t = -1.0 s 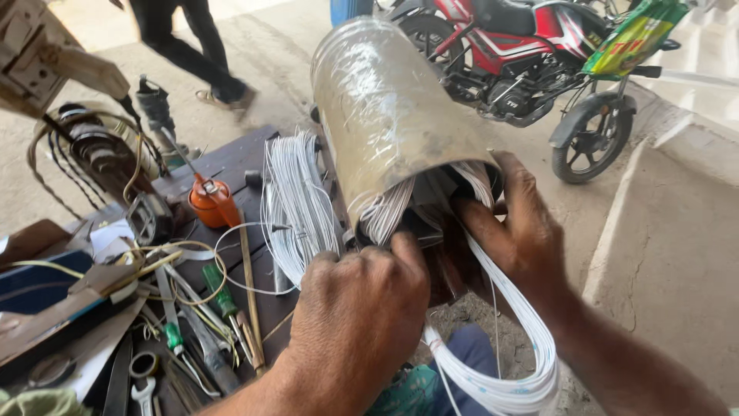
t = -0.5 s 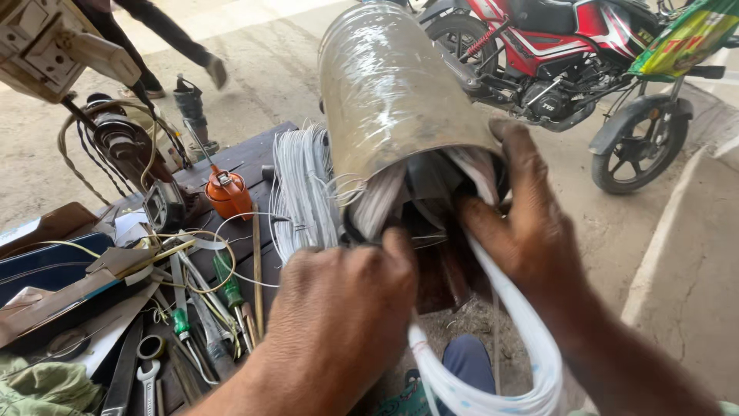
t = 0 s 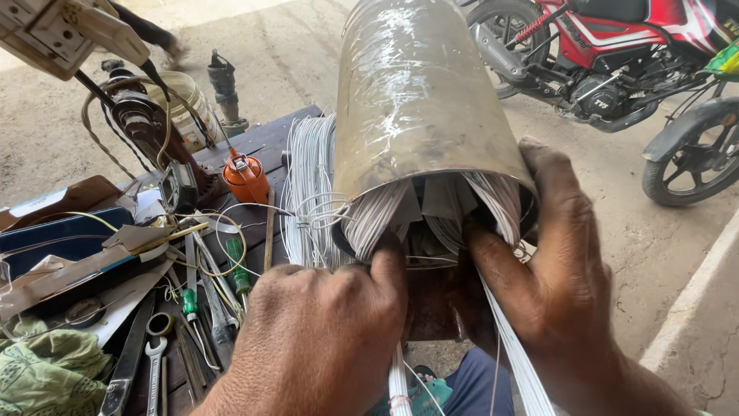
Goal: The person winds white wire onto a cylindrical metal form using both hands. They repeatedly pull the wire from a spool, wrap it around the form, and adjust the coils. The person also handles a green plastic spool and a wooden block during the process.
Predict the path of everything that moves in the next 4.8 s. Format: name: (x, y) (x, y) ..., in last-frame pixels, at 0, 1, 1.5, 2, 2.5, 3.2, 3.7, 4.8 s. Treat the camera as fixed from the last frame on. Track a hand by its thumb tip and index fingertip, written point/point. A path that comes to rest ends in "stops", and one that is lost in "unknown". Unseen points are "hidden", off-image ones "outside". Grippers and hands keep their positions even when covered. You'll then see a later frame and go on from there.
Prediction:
cylindrical metal motor housing: (430, 121) (415, 114) (421, 119) (413, 121) (417, 114) (416, 123) (411, 132) (421, 116)
looped white wire coil: (497, 347) (445, 310) (430, 325) (411, 270) (420, 299) (418, 293) (417, 266) (482, 235)
left hand: (369, 300)/(363, 282) (358, 243)/(354, 252) (359, 267)/(356, 257) (348, 249)/(357, 207) (364, 263)/(369, 231) (363, 290)/(376, 246) (361, 273)/(382, 224) (430, 286)/(450, 241)
right hand: (482, 235)/(540, 159) (472, 198)/(508, 137) (473, 246)/(484, 244) (474, 236)/(462, 232) (471, 283)/(459, 267) (450, 298)/(439, 262) (478, 294)/(437, 246) (536, 260)/(528, 252)

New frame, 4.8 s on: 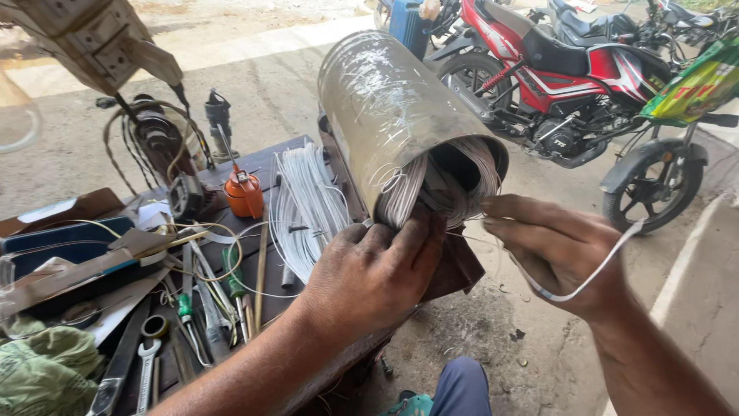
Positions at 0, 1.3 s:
looped white wire coil: (455, 217) (423, 224)
left hand: (415, 263)/(430, 223) (396, 243)/(395, 228)
right hand: (497, 235)/(490, 226) (454, 233)/(449, 221)

